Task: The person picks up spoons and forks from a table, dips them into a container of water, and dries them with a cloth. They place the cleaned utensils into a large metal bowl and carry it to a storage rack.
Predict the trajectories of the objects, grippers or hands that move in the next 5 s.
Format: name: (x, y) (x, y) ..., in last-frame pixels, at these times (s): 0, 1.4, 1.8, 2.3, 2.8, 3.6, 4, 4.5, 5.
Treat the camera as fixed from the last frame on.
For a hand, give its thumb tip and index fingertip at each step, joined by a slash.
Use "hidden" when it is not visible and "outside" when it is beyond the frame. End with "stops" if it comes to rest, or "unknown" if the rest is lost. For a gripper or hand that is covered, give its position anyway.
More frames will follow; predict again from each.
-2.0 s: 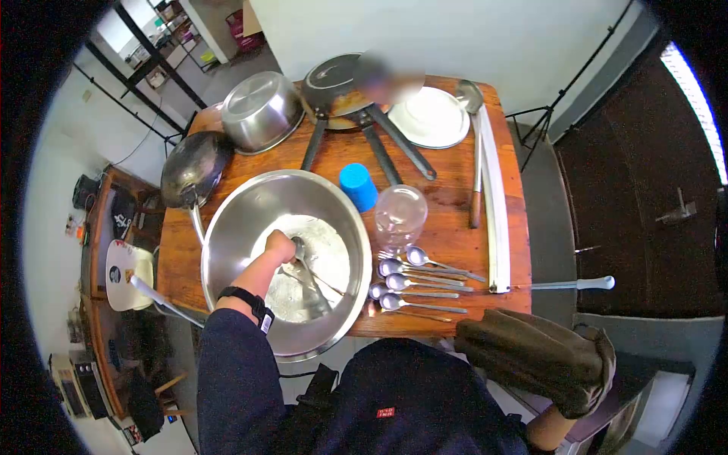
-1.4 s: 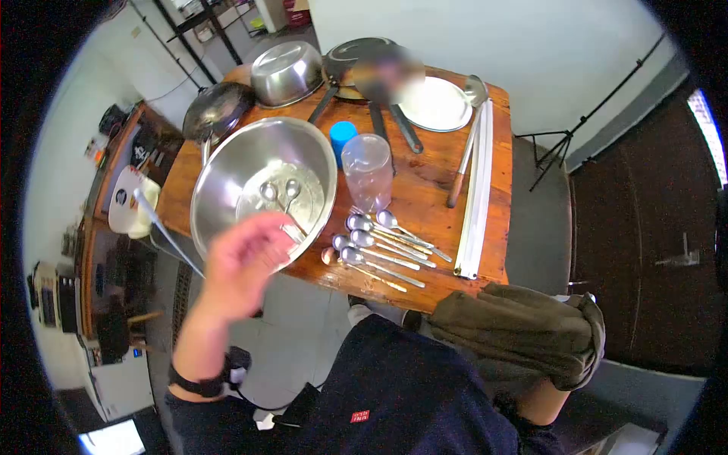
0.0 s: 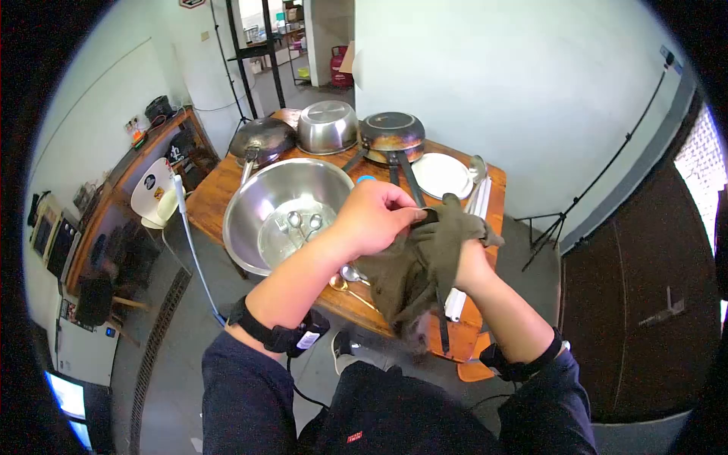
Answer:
olive green cloth: (423, 262) (148, 281) (188, 357) (388, 377) (447, 356) (442, 316) (458, 310) (484, 331) (477, 324)
silver spoon: (423, 214) (158, 228) (191, 341) (260, 283) (287, 219) (306, 245) (308, 240) stops
left hand: (414, 208)/(415, 212) (172, 311)/(170, 299) (130, 354)/(124, 342) (197, 260)/(203, 258) (260, 186)/(260, 184) (317, 214)/(319, 213) (321, 211)/(315, 206) (341, 271)/(341, 263) (336, 280)/(327, 285)
right hand: (421, 259)/(417, 233) (131, 258)/(122, 271) (175, 355)/(183, 361) (357, 398)/(354, 386) (477, 335)/(487, 320) (480, 306)/(502, 302) (490, 312)/(516, 306) (516, 323)/(529, 310) (503, 314)/(515, 299)

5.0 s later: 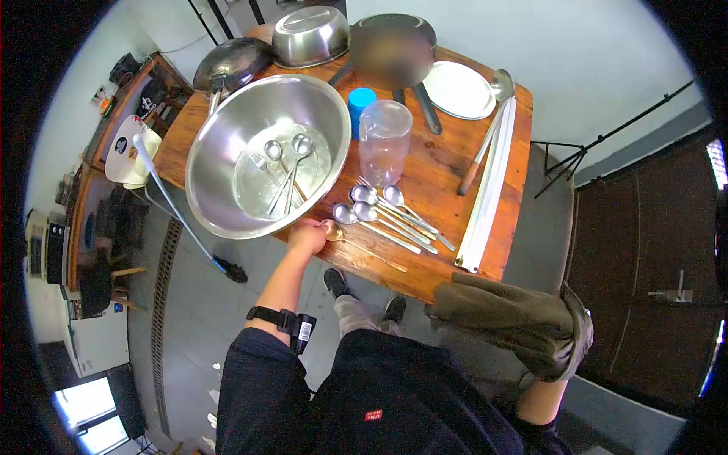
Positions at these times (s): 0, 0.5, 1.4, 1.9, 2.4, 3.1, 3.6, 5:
olive green cloth: (514, 322) (530, 306) (603, 272) (586, 330) (446, 389) (437, 315) (413, 282) (505, 322)
gold spoon: (362, 248) (468, 250) (600, 219) (601, 266) (397, 393) (200, 125) (286, 151) (300, 168)
left hand: (328, 225)/(318, 230) (453, 257)/(458, 252) (553, 293)/(577, 266) (541, 340)/(565, 312) outside (194, 87)/(194, 86) (289, 118)/(291, 117) (366, 222)/(358, 215)
right hand: (549, 316)/(566, 296) (494, 322)/(501, 271) (588, 292)/(640, 221) (583, 370)/(589, 278) (401, 387)/(401, 360) (500, 303)/(528, 279) (475, 283)/(502, 271) (554, 314)/(569, 302)

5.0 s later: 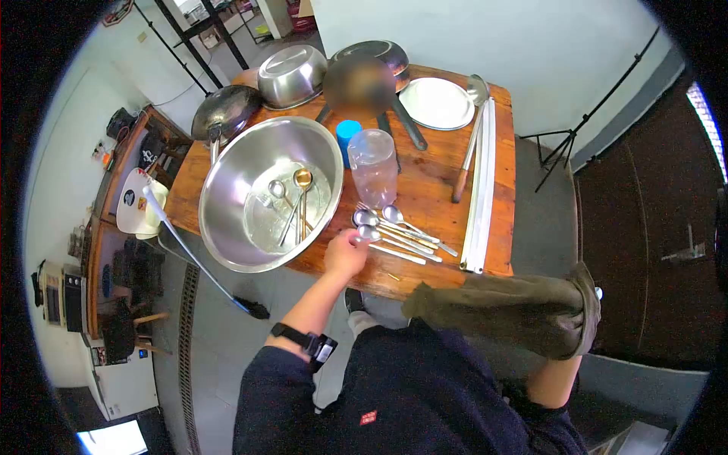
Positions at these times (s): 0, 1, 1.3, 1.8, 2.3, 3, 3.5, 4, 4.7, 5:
olive green cloth: (512, 313) (551, 272) (575, 316) (437, 257) (292, 278) (435, 280) (470, 323) (479, 345) (531, 334) (536, 334)
silver spoon: (396, 243) (480, 279) (467, 257) (432, 205) (275, 217) (240, 174) (292, 202) (296, 213) stops
left hand: (369, 242)/(361, 237) (445, 215)/(449, 209) (434, 242)/(453, 185) (393, 286)/(420, 280) (200, 253)/(200, 213) (221, 144)/(222, 145) (290, 171)/(286, 170) (295, 174)/(289, 175) (350, 239)/(344, 239) (355, 234)/(352, 233)
right hand: (558, 296)/(570, 282) (517, 287)/(523, 236) (594, 311)/(581, 219) (423, 285)/(388, 194) (288, 305)/(261, 257) (478, 266)/(488, 250) (526, 334)/(544, 327) (542, 346)/(562, 338) (545, 330)/(556, 302) (551, 342)/(560, 306)

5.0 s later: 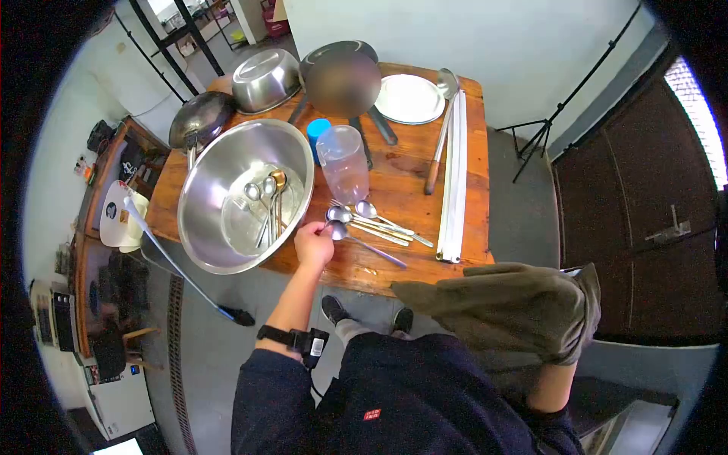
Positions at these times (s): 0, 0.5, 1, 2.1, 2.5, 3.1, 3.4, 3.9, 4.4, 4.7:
olive green cloth: (512, 313) (455, 267) (353, 200) (377, 291) (419, 265) (461, 334) (476, 317) (536, 284) (529, 265) (527, 272)
silver spoon: (365, 245) (415, 211) (364, 171) (137, 189) (227, 181) (276, 212) (267, 214) hidden hidden hidden
left hand: (329, 230)/(326, 229) (356, 239)/(370, 224) (348, 261)/(361, 226) (91, 177)/(104, 178) (210, 153)/(213, 157) (257, 195)/(252, 191) (257, 183)/(249, 186) (253, 164)/(257, 163) (358, 224)/(355, 232) (364, 215)/(357, 219)
right hand: (528, 320)/(534, 282) (391, 281)/(383, 218) (284, 225)/(294, 153) (370, 308)/(362, 274) (479, 252)/(496, 230) (515, 337)/(530, 322) (524, 325)/(535, 311) (538, 272)/(542, 262) (512, 259)/(516, 253) (510, 279)/(512, 266)

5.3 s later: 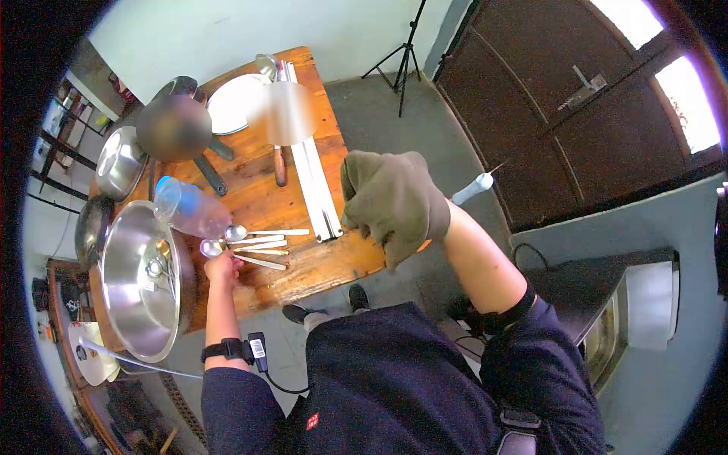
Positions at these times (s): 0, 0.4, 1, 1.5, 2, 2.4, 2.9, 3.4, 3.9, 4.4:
olive green cloth: (392, 202) (283, 233) (225, 293) (211, 325) (195, 309) (190, 345) (167, 335) (158, 313) (218, 329) (324, 321)
silver spoon: (242, 257) (283, 288) (240, 327) (183, 326) (202, 332) (158, 348) (97, 336) (150, 283) (174, 284) (143, 296)
left hand: (232, 250)/(233, 254) (267, 273)/(269, 262) (222, 325)/(223, 324) (170, 346)/(157, 334) (189, 341)/(188, 335) (134, 382)/(124, 376) (72, 346)/(73, 339) (123, 274)/(127, 275) (153, 269)/(151, 264) (100, 270)/(98, 260)
right hand: (357, 215)/(360, 203) (256, 252)/(255, 241) (206, 318)/(196, 311) (197, 334)/(185, 322) (181, 324)/(163, 314) (175, 354)/(168, 345) (156, 328)/(156, 324) (153, 307)/(157, 298) (217, 325)/(228, 315) (314, 321)/(322, 304)

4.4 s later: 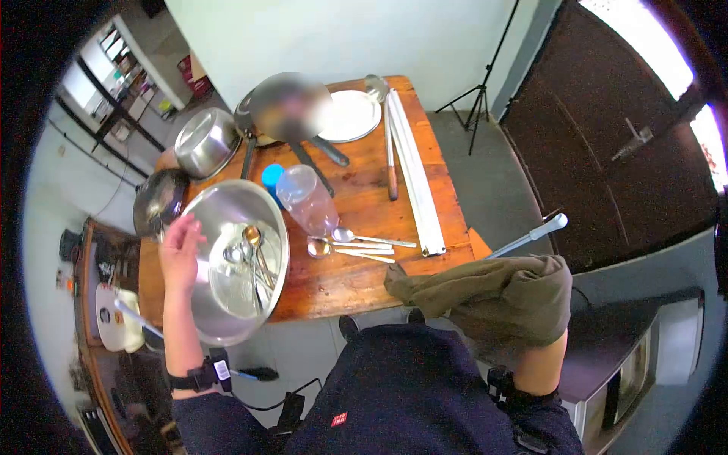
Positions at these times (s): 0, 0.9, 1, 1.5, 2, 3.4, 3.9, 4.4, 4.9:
olive green cloth: (495, 298) (515, 292) (516, 291) (470, 315) (270, 411) (160, 426) (250, 405) (361, 375) (384, 321)
copper spoon: (347, 251) (352, 255) (352, 257) (341, 304) (275, 432) (131, 406) (206, 380) (256, 413) (300, 359)
left hand: (201, 231)/(198, 221) (317, 248)/(311, 256) (315, 252)/(309, 259) (305, 293)/(302, 289) (233, 421)/(225, 392) (202, 449)/(200, 439) (262, 429)/(253, 414) (267, 408)/(282, 405) (298, 360)/(300, 358)
right hand: (486, 299)/(495, 285) (537, 270)/(534, 265) (537, 270)/(534, 267) (441, 320)/(448, 304) (254, 420)/(234, 412) (141, 434)/(139, 423) (238, 420)/(230, 414) (351, 389)/(340, 380) (365, 336)/(359, 329)

